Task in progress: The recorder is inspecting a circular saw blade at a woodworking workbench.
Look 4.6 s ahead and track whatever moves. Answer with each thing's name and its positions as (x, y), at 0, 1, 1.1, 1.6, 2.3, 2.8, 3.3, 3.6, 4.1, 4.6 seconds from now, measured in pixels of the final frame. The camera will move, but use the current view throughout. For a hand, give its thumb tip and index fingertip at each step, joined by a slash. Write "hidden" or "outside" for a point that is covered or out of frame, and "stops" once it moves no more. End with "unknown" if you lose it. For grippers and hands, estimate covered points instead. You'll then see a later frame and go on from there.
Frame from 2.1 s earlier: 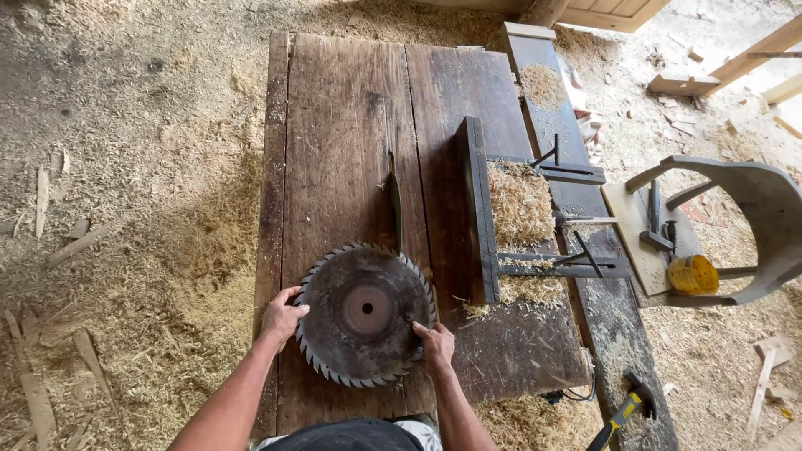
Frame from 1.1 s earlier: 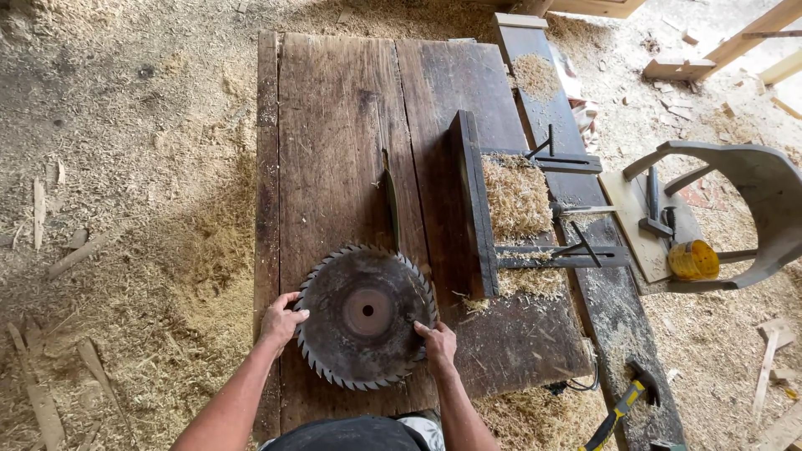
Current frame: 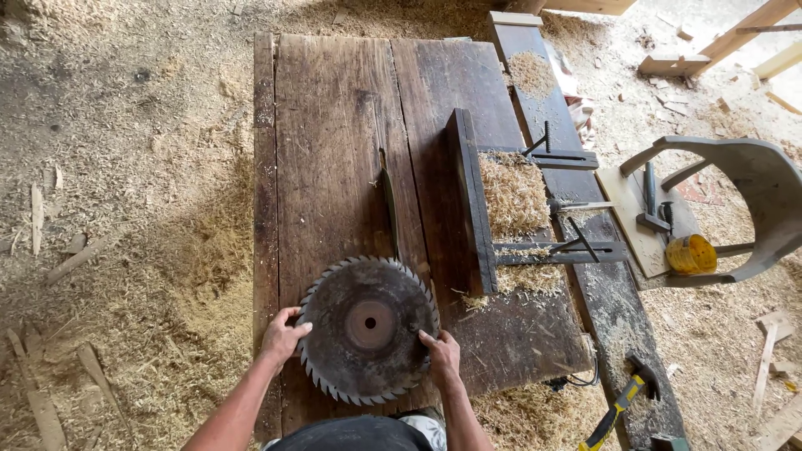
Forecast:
left hand: (308, 329)/(297, 310) (310, 319)/(298, 295) (310, 319)/(301, 295) (308, 313)/(299, 291) (306, 316)/(298, 294) (306, 315)/(298, 293) (306, 317)/(297, 294) (306, 319)/(299, 297) (307, 319)/(299, 297) (308, 326)/(299, 305)

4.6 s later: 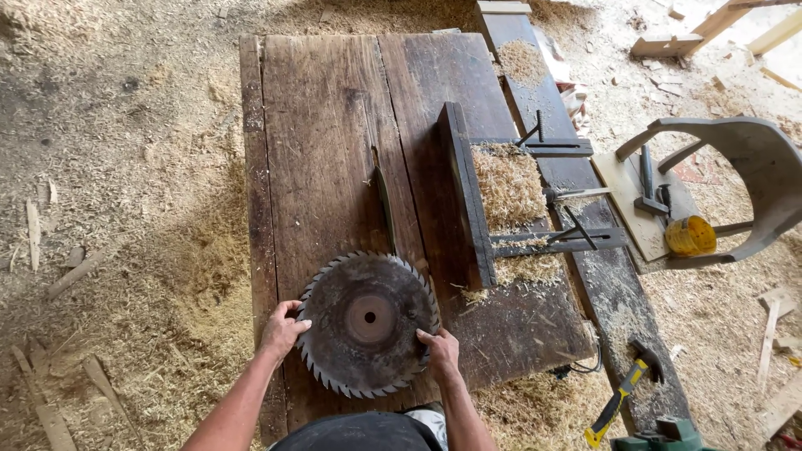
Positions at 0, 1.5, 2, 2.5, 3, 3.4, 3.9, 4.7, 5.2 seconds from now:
right hand: (419, 331)/(423, 336) (423, 317)/(436, 312) (420, 319)/(432, 316) (419, 319)/(431, 316) (417, 320)/(431, 318) (418, 322)/(431, 318) (420, 322)/(433, 319) (422, 330)/(432, 330) (428, 333)/(435, 333)

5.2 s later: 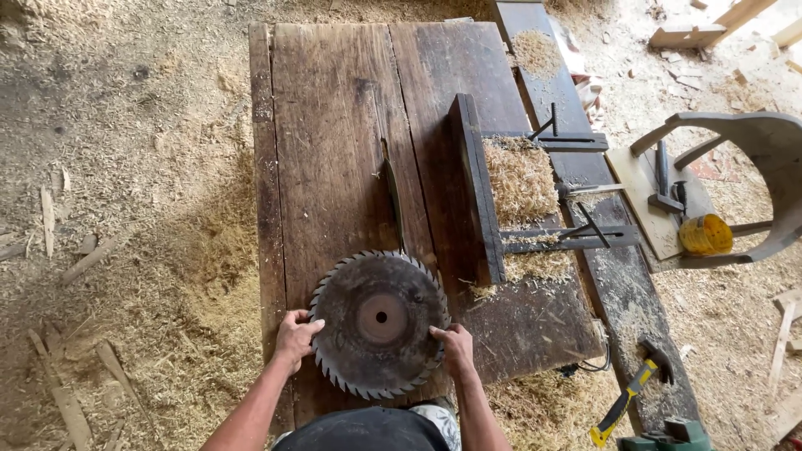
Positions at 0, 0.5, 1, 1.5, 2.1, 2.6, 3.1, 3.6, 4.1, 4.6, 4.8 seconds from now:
toothed circular saw blade: (381, 317) (380, 316) (379, 306) (372, 303) (367, 305) (368, 303) (367, 303) (370, 304) (371, 306) (379, 313) (382, 316)
left hand: (322, 323)/(307, 311) (322, 323)/(310, 296) (320, 313)/(308, 287) (313, 304)/(302, 277) (308, 305)/(299, 284) (308, 302)/(301, 279) (309, 306)/(298, 280) (311, 307)/(299, 281) (311, 310)/(299, 283) (322, 317)/(306, 299) (326, 315)/(317, 305)
right hand: (433, 326)/(440, 326) (432, 323)/(436, 322) (428, 314)/(436, 315) (421, 314)/(426, 318) (416, 315)/(425, 317) (416, 314)/(424, 316) (416, 316)/(422, 321) (419, 316)/(425, 320) (420, 317)/(425, 322) (432, 320)/(435, 329) (426, 325)/(433, 325)

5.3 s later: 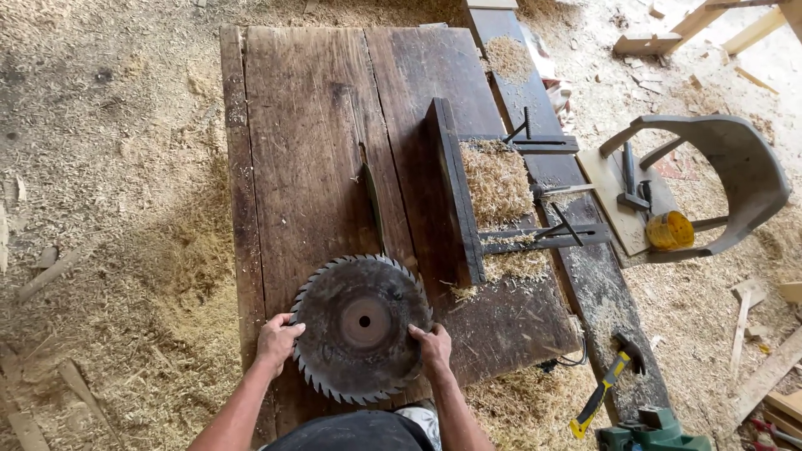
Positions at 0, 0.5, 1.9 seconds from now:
left hand: (304, 326)/(296, 315) (304, 320)/(292, 309) (302, 308)/(290, 296)

